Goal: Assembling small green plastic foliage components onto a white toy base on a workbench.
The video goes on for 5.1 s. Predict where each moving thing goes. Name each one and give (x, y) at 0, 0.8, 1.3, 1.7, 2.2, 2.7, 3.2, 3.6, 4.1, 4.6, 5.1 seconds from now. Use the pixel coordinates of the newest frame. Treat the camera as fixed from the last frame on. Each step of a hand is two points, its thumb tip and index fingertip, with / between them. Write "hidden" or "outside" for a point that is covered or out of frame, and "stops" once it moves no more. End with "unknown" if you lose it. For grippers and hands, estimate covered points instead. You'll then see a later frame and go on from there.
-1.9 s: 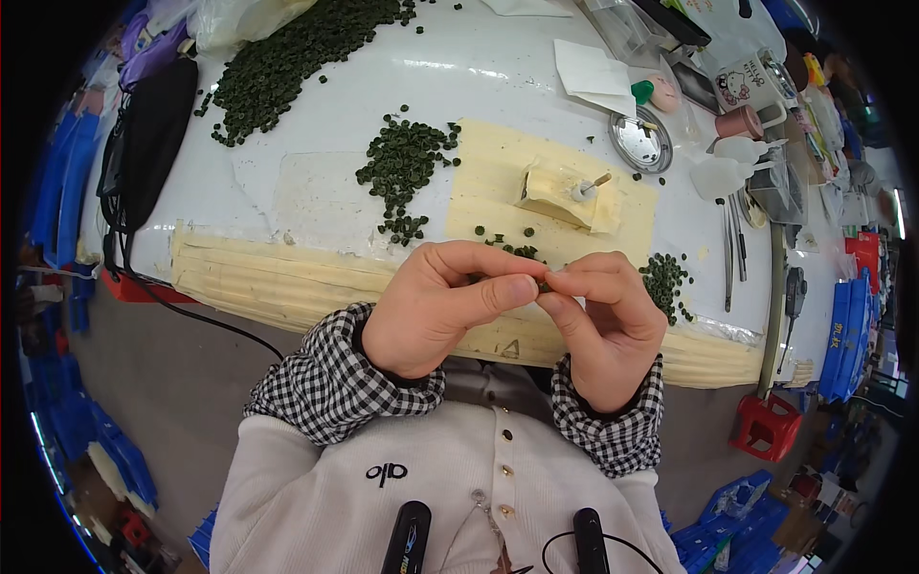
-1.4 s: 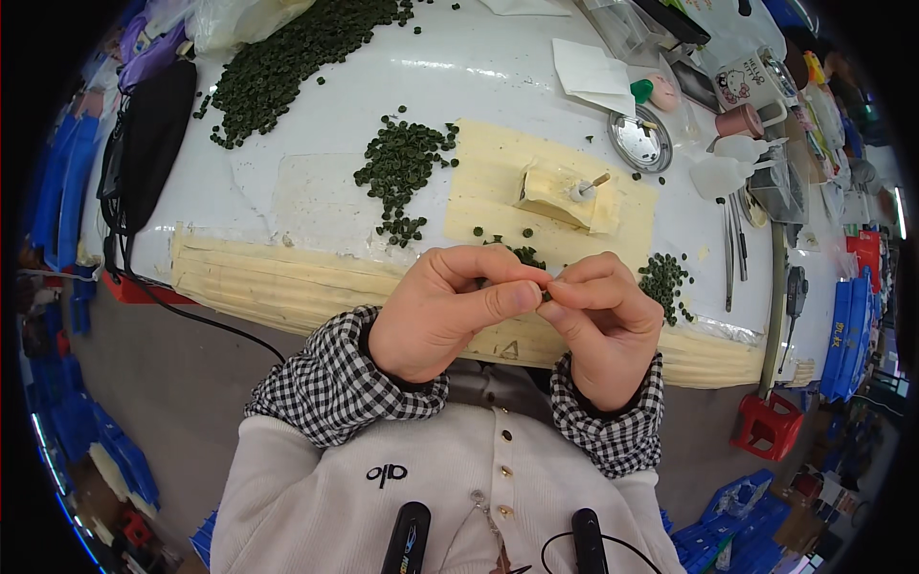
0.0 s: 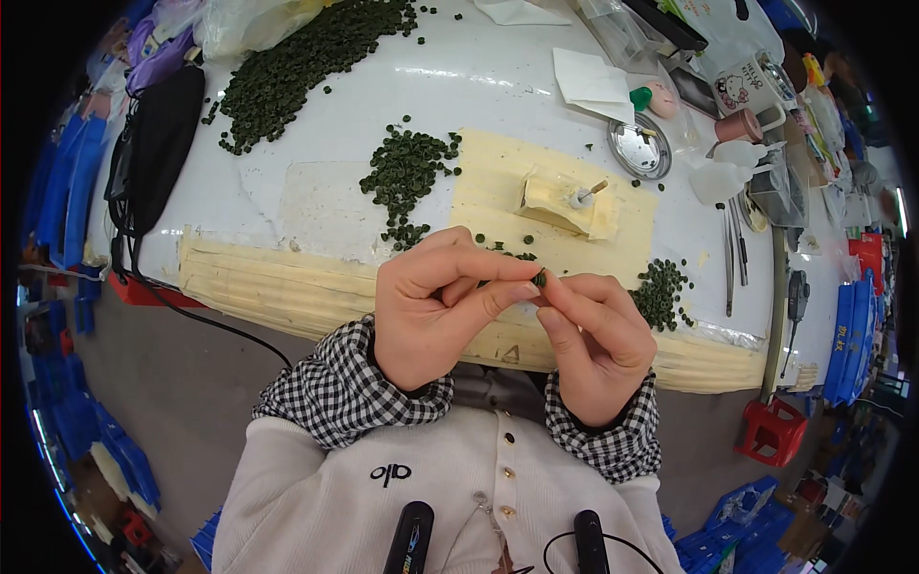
needle glue applicator with wooden handle: (595, 189) (595, 189) (595, 189) (595, 189) (650, 200) (575, 267) (605, 246) (601, 190) (586, 185) stops
small green foliage component: (540, 280) (539, 279) (537, 288) (529, 268) (532, 272) (535, 276) (536, 275) (526, 270) (522, 272) (516, 278) hidden
left hand: (518, 295)/(527, 266) (520, 294)/(526, 265) (518, 301)/(528, 274) (509, 282)/(516, 252) (512, 285)/(521, 259) (515, 287)/(525, 262) (510, 288)/(518, 266) (509, 284)/(516, 256) (500, 286)/(511, 254) (495, 289)/(507, 263) (445, 264)/(452, 242)
right hand: (537, 314)/(543, 277) (545, 315)/(544, 279) (540, 319)/(539, 282) (628, 233)/(646, 190) (671, 206)/(680, 191) (605, 256)/(598, 243) (634, 234)/(631, 216) (609, 185)/(625, 182) (549, 308)/(549, 271) (578, 298)/(586, 260) (599, 306)/(614, 300)

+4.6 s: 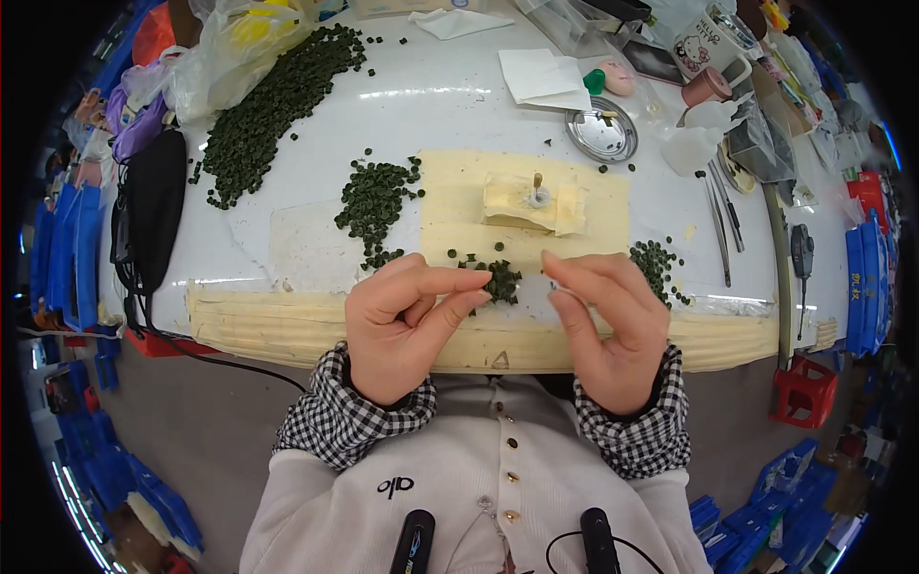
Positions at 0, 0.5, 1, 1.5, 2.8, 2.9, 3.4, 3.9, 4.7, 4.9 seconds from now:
small green plastic cap piece: hidden hidden (409, 266) (471, 284) (509, 313) (509, 314) (509, 316) (507, 296) stops
small green plastic insert piece: hidden hidden hidden (565, 307) (518, 315) (518, 315) (513, 318) (509, 296) stops
left hand: (474, 300)/(479, 274) (423, 283)/(427, 261) (378, 256)/(418, 252) (457, 273)/(499, 258) (492, 326)/(501, 292) (490, 331)/(499, 301) (494, 328)/(499, 301) (483, 310)/(495, 287) stops
right hand: (555, 297)/(554, 258) (587, 301)/(600, 292) (573, 312)/(581, 298) (567, 320)/(553, 293) (522, 328)/(523, 304) (522, 328)/(523, 304) (523, 336)/(514, 304) stops

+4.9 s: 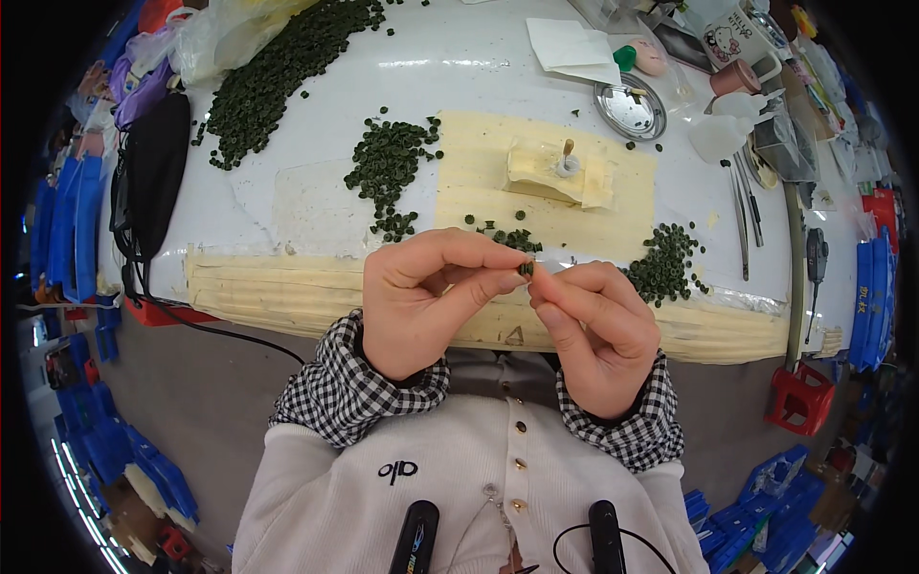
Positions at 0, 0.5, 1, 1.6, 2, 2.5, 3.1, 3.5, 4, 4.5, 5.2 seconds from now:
needle glue applicator with wooden handle: (567, 149) (567, 149) (567, 149) (625, 173) (551, 227) (554, 225) (573, 155) stops
small green plastic cap piece: (524, 268) (527, 270) (520, 253) (514, 241) (518, 244) (517, 242) (515, 238) (504, 232) (514, 248) hidden hidden
small green plastic insert piece: (528, 268) (530, 271) (524, 253) (518, 241) (521, 243) (520, 242) (518, 237) (507, 232) (517, 248) hidden hidden
left hand: (501, 283)/(515, 259) (504, 279)/(521, 258) (496, 269)/(508, 251) (494, 258)/(503, 235) (497, 257)/(507, 235) (495, 258)/(505, 236) (491, 253)/(501, 230) (486, 248)/(496, 224) (489, 262)/(496, 247) (426, 233)/(433, 218) (412, 218)/(408, 213)
right hand: (539, 310)/(533, 268) (544, 311)/(533, 272) (614, 234)/(613, 203) (636, 175)/(652, 162) (567, 213)/(566, 199) (580, 206)/(577, 199) (592, 154)/(598, 134) (529, 281)/(513, 232) (635, 246)/(638, 216) (611, 270)/(619, 265) (588, 278)/(595, 262)

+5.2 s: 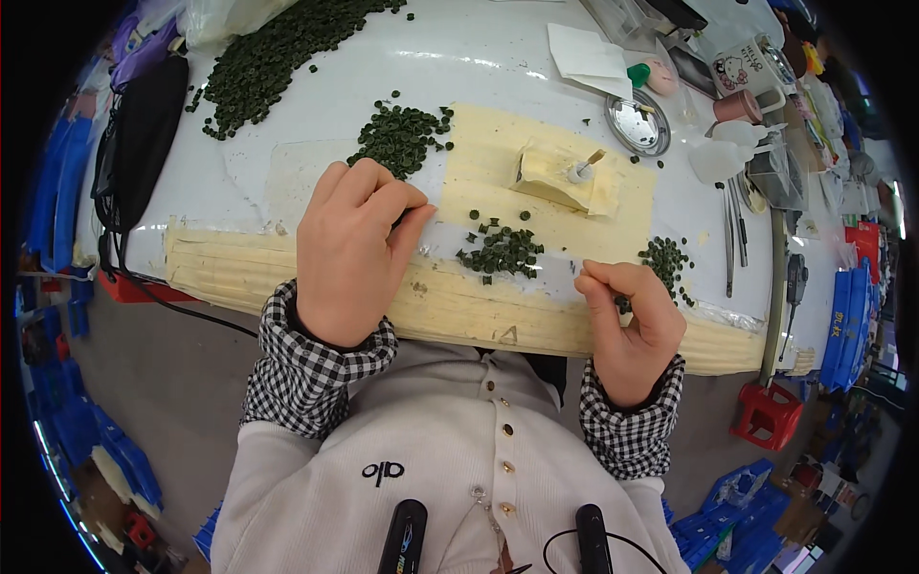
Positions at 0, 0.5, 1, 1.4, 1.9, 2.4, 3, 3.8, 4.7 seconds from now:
small green plastic cap piece: hidden (540, 281) (541, 274) (542, 275) (548, 290) (550, 295) (543, 273) (538, 267) (535, 218)
small green plastic insert piece: hidden (574, 293) (577, 289) (573, 286) (562, 285) (556, 291) (547, 274) (541, 267) (538, 218)
left hand: (415, 207)/(412, 202) (520, 286)/(538, 267) (521, 287)/(540, 261) (523, 287)/(536, 267) (525, 302)/(543, 279) (525, 307)/(540, 287) (521, 292)/(532, 263) (513, 280)/(533, 259) (513, 236)/(525, 209)
right hand: (585, 284)/(594, 268) (575, 306)/(569, 276) (575, 304)/(571, 275) (570, 306)/(569, 274) (556, 301)/(555, 270) (553, 303)/(552, 272) (548, 305)/(554, 255) (547, 304)/(549, 262) (599, 172)/(607, 156)

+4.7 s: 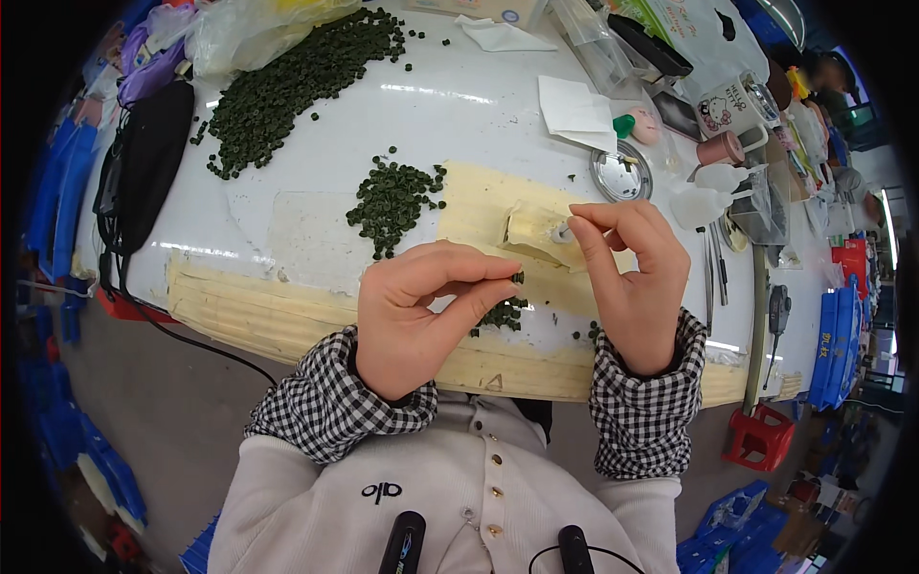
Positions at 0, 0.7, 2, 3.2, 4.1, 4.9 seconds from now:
needle glue applicator with wooden handle: (573, 222) (557, 275) (574, 222) stops
small green plastic insert piece: hidden hidden hidden hidden (568, 338) (537, 330)
left hand: (497, 294)/(508, 269) (502, 293)/(516, 269) (489, 290)/(504, 266) (393, 270)/(392, 257) (486, 315)/(495, 307) (511, 334)/(524, 318)
right hand: (579, 229)/(586, 215) (567, 267)/(572, 255) (535, 323)/(524, 277) (589, 338)/(595, 327) (577, 342)/(561, 321) (539, 339)/(545, 314)

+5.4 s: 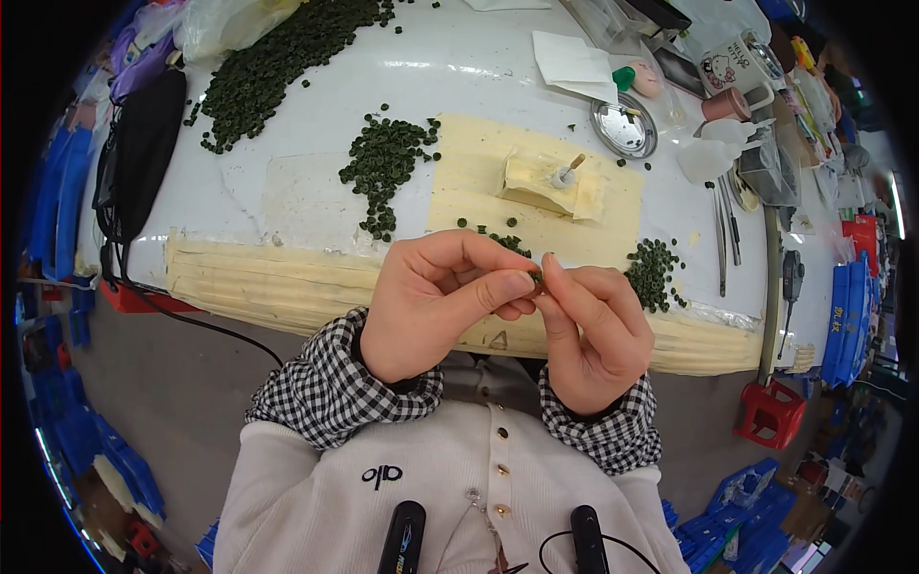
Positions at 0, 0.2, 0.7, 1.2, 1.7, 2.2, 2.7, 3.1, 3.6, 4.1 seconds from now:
needle glue applicator with wooden handle: (576, 164) (576, 164) (576, 164) (576, 164) (576, 164) (576, 167) (553, 224) (543, 226) (577, 169) (571, 163)
small green plastic cap piece: (534, 280) (530, 268) (531, 271) (525, 266) (523, 265) (511, 235) (513, 239) (515, 240) (511, 237) (507, 230)
small green plastic insert piece: (538, 280) (534, 268) (534, 271) (530, 266) (526, 265) (514, 235) (516, 239) (518, 240) (514, 237) (510, 230)
left hand: (513, 284)/(525, 267) (509, 285)/(519, 260) (506, 277)/(525, 256) (502, 280)/(517, 255) (496, 277)/(516, 257) (492, 250)/(503, 226) (491, 256)/(503, 234) (496, 255)/(511, 231) (489, 253)/(504, 229) (484, 244)/(500, 219)
right hand: (537, 295)/(545, 259) (535, 300)/(543, 260) (531, 305)/(537, 264) (534, 301)/(537, 262) (532, 300)/(532, 261) (592, 169)/(596, 156) (564, 213)/(573, 202) (563, 214)/(562, 204) (593, 159)/(606, 161) (534, 264)/(523, 223)

